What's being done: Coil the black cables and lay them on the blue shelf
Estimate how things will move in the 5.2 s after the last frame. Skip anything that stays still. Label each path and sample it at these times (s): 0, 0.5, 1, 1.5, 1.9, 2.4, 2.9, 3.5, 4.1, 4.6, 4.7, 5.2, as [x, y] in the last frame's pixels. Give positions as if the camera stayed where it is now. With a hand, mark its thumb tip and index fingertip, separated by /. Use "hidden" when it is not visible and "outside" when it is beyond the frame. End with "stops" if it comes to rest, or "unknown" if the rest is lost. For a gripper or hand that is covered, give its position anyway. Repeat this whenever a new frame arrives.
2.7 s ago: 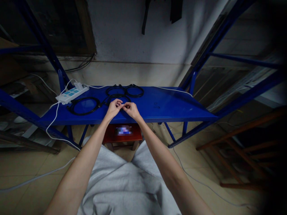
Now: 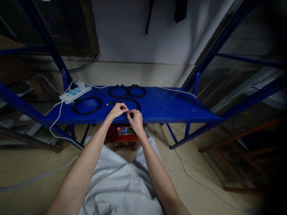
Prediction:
large coiled black cable: [126, 107] [127, 107] [127, 108] [127, 108] [127, 108] [127, 108] [127, 107] [125, 107] [114, 100] [91, 104] stops
left hand: [128, 110]/[127, 110] [128, 110]/[128, 111] [129, 110]/[128, 111] [129, 110]/[128, 111] [128, 110]/[128, 110] [128, 110]/[128, 110] [120, 106]/[125, 102] [125, 117]/[123, 114] [122, 109]/[116, 109] [92, 108]/[91, 110] [90, 106]/[91, 107] [110, 114]/[117, 111]
right hand: [128, 113]/[127, 114] [129, 117]/[128, 111] [135, 133]/[137, 119] [147, 167]/[146, 150] [178, 161]/[191, 162] [169, 156]/[168, 152] [140, 106]/[133, 102] [143, 105]/[143, 96] [142, 104]/[143, 96] [142, 105]/[139, 97] [141, 103]/[138, 94] [143, 104]/[139, 103]

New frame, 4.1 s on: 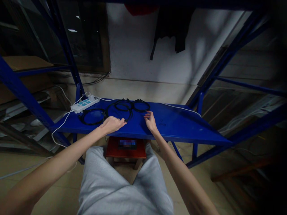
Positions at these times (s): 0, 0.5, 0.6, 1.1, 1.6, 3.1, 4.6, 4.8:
large coiled black cable: [119, 113] [98, 115] stops
small coiled black cable: [141, 106] [141, 106] [142, 106] [143, 111] [138, 119] [140, 119] [133, 118] [133, 118]
left hand: [125, 123]/[120, 122] [98, 120]/[97, 121] [97, 117]/[97, 118] [114, 126]/[121, 124] [132, 128]/[135, 122] [138, 128]/[141, 124] [137, 126]/[136, 126] [137, 126]/[135, 127]
right hand: [146, 119]/[147, 112] [145, 120]/[143, 112] [145, 118]/[142, 109] [146, 119]/[142, 117] [140, 127]/[135, 125] [160, 118]/[164, 120] [139, 114]/[140, 119] [140, 114]/[142, 119]

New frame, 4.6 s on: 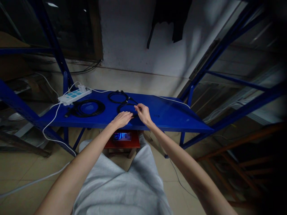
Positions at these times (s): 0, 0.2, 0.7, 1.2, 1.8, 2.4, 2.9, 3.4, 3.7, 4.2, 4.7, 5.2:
right hand: [135, 105]/[136, 111] [136, 106]/[138, 111] [136, 109]/[136, 113] [138, 113]/[135, 113] [135, 115]/[136, 116] [136, 116]/[135, 118] [132, 119]/[131, 117] [129, 119]/[131, 118] [129, 119]/[130, 117] [130, 118]/[131, 117] stops

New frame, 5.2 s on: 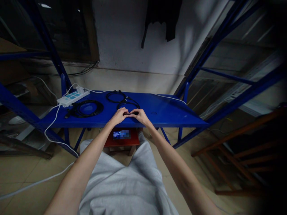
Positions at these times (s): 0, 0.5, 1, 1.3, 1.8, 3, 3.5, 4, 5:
right hand: [129, 115]/[130, 114] [129, 115]/[130, 114] [131, 113]/[131, 113] [131, 111]/[132, 113] [133, 107]/[134, 108] [130, 112]/[130, 113] [131, 114]/[131, 114] [131, 117]/[131, 113] [130, 115]/[127, 112]

